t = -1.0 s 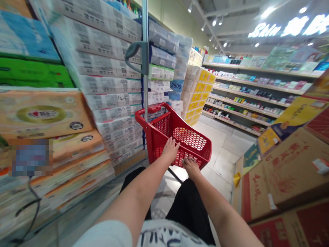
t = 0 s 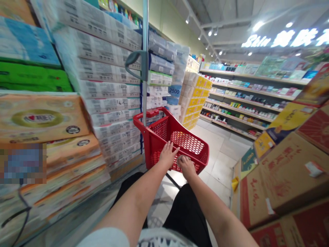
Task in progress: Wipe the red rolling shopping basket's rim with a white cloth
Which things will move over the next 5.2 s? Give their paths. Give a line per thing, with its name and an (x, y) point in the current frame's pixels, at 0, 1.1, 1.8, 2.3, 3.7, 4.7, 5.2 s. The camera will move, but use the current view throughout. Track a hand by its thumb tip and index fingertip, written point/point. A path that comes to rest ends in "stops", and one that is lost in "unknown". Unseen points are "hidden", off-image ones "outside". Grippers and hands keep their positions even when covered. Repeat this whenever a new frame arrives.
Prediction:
red rolling shopping basket: (171, 140) (171, 139) (170, 140) (174, 138) (192, 144) (194, 140) (196, 140)
small white cloth: (180, 160) (186, 163) (184, 159) (190, 155) (193, 162) (185, 162) (185, 161)
left hand: (174, 156)/(178, 147) (178, 159)/(179, 147) (179, 157)/(181, 147) (186, 155)/(185, 145) (188, 157)/(190, 147) (188, 155)/(193, 148) (186, 151)/(192, 146)
right hand: (181, 162)/(178, 160) (186, 165)/(183, 164) (189, 162)/(186, 159) (196, 158)/(192, 154) (196, 163)/(194, 159) (184, 164)/(182, 162) (184, 167)/(182, 165)

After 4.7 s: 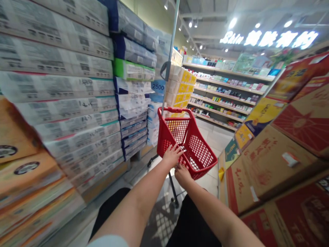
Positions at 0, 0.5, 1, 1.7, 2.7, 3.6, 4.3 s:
small white cloth: (177, 167) (177, 167) (181, 167) (172, 167) hidden (166, 169) (166, 166)
left hand: (179, 160)/(184, 151) (177, 155)/(182, 149) (176, 159)/(182, 153) (170, 165)/(172, 158) (166, 167)/(167, 159) (163, 168)/(167, 158) (155, 169)/(164, 157)
right hand: (176, 169)/(173, 168) (176, 174)/(174, 171) (183, 172)/(179, 168) (173, 172)/(168, 170) (167, 179)/(162, 178) (168, 177)/(162, 173) (170, 171)/(163, 165)

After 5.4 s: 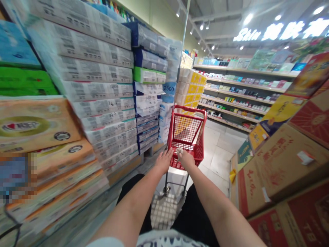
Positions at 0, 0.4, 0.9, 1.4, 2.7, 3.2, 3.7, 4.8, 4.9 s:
small white cloth: (179, 152) (176, 152) (179, 154) (180, 154) (182, 156) (181, 157) (182, 158) (187, 157) (186, 158)
left hand: (166, 161)/(174, 151) (168, 162)/(174, 152) (171, 163)/(177, 153) (171, 162)/(177, 152) (181, 166)/(179, 154) stops
right hand: (180, 154)/(179, 151) (178, 159)/(175, 151) (180, 159)/(177, 153) (181, 160)/(178, 153) (182, 155)/(182, 153) (181, 157)/(180, 154) (183, 160)/(181, 154) (187, 156)/(187, 156) (188, 158)/(187, 155)

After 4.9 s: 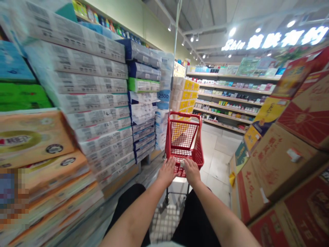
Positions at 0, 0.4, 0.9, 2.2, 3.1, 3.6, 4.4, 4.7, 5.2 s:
right hand: (185, 163)/(184, 160) (185, 164)/(184, 160) (188, 163)/(188, 161) (189, 162)/(189, 165) (186, 165)/(184, 160) (187, 167)/(185, 163) (184, 165)/(180, 159) (183, 166)/(180, 162) (184, 162)/(184, 162)

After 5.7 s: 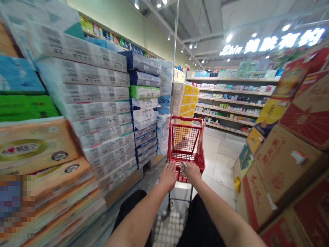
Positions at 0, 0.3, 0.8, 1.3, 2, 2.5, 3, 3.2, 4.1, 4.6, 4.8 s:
small white cloth: (184, 168) (179, 168) (177, 167) (178, 171) (178, 175) (178, 178) (178, 178) (177, 176) (178, 177) (179, 179) (182, 182)
right hand: (185, 169)/(183, 164) (180, 168)/(178, 165) (180, 170)/(176, 165) (177, 179)/(172, 177) (176, 180)/(172, 179) (176, 183)/(173, 182) (176, 183)/(174, 181) (176, 183)/(174, 182) (177, 183)/(175, 181) (180, 182)/(177, 182) (180, 182)/(178, 183)

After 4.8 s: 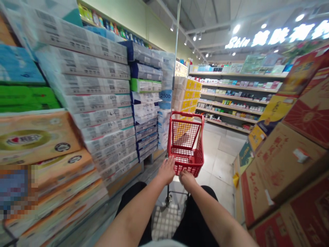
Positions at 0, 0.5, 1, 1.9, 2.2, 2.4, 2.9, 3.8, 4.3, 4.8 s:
small white cloth: (181, 176) (176, 168) (177, 170) (176, 174) (176, 173) (176, 170) (173, 172) (173, 169) (178, 176) (176, 175)
right hand: (179, 176)/(178, 177) (176, 176)/(172, 173) (176, 177)/(172, 175) (174, 176)/(171, 175) (174, 176)/(172, 175) (176, 175)/(173, 173) (175, 177)/(172, 175) (175, 175)/(171, 172) (177, 176)/(174, 173) (180, 176)/(176, 173)

